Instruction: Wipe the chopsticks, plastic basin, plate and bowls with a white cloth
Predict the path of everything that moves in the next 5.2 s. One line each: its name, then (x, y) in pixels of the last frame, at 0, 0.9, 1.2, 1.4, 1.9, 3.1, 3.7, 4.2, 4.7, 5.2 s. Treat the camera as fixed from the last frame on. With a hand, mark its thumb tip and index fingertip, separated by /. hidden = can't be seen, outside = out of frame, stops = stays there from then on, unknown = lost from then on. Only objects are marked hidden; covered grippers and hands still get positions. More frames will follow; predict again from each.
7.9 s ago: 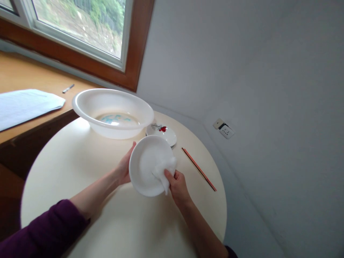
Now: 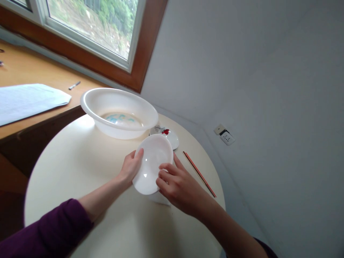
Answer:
plain white bowl: (153, 163) (181, 139) (178, 132) (175, 135) (168, 136) (166, 136) (168, 136) stops
white bowl with red flower pattern: (168, 136) (168, 136) (168, 136) (168, 136) (168, 136) (159, 145) stops
left hand: (145, 149)/(145, 156) (149, 154)/(151, 157) (150, 158)/(150, 159) stops
right hand: (157, 182)/(162, 188) (185, 146)/(192, 147) (179, 137)/(184, 140) (174, 140)/(179, 142) (166, 144)/(167, 146) (164, 151)/(164, 148) (167, 150)/(166, 147) (168, 150)/(165, 147) stops

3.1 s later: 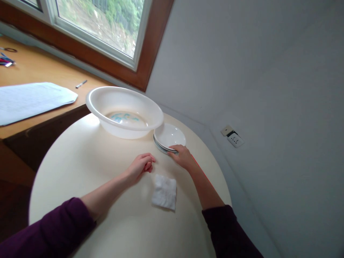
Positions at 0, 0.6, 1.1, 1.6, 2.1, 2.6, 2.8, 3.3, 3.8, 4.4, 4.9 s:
white bowl with red flower pattern: (164, 146) (166, 146) (167, 146) (166, 145) (166, 145) (166, 145) (166, 145) (166, 144) (166, 146) (171, 145) (171, 145)
right hand: (168, 152)/(168, 148) (172, 151)/(170, 148) (173, 151)/(170, 147) (173, 150)/(169, 146) (172, 150)/(167, 146) (171, 150)/(167, 146) (171, 150)/(167, 146) (171, 150)/(167, 146) (174, 151)/(174, 143) (163, 155)/(166, 154) (171, 150)/(173, 151)

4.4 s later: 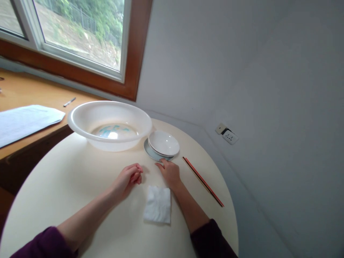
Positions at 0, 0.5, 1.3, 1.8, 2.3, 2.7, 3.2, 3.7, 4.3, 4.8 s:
plain white bowl: (164, 143) (164, 143) (171, 138) stops
white bowl with red flower pattern: (161, 154) (161, 154) (169, 145) (168, 145) (167, 145) (167, 145) (165, 146) (168, 148) stops
reddish-brown chopstick: (203, 182) (203, 182) (203, 182) (203, 182) (203, 182) (203, 182) (203, 182) (203, 182) (203, 188) (179, 174)
reddish-brown chopstick: (204, 181) (204, 181) (204, 181) (204, 181) (204, 181) (204, 181) (204, 181) (204, 181) (204, 186) (180, 171)
left hand: (143, 171)/(142, 173) (143, 172)/(142, 174) (145, 172)/(142, 175) (144, 172)/(142, 175) (145, 172)/(142, 175) (144, 172)/(142, 175) (144, 172)/(142, 175) (142, 171)/(140, 173) (145, 177)/(143, 179) (145, 177)/(144, 179)
right hand: (157, 164)/(160, 162) (165, 157)/(168, 158) (171, 150)/(175, 144) (171, 149)/(173, 146) (167, 152)/(172, 145) (167, 152)/(172, 146) (167, 152)/(172, 146) (170, 155)/(179, 146) (187, 178)/(188, 171) (170, 174)/(167, 165)

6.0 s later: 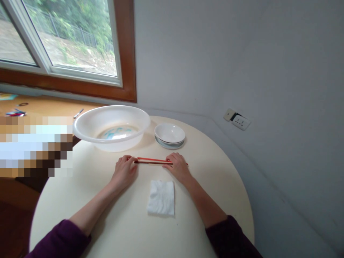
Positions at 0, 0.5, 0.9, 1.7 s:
reddish-brown chopstick: (157, 163) (154, 164) (154, 164) (157, 155)
right hand: (163, 165)/(166, 162) (165, 163)/(168, 162) (165, 162)/(167, 162) (156, 185)/(162, 181)

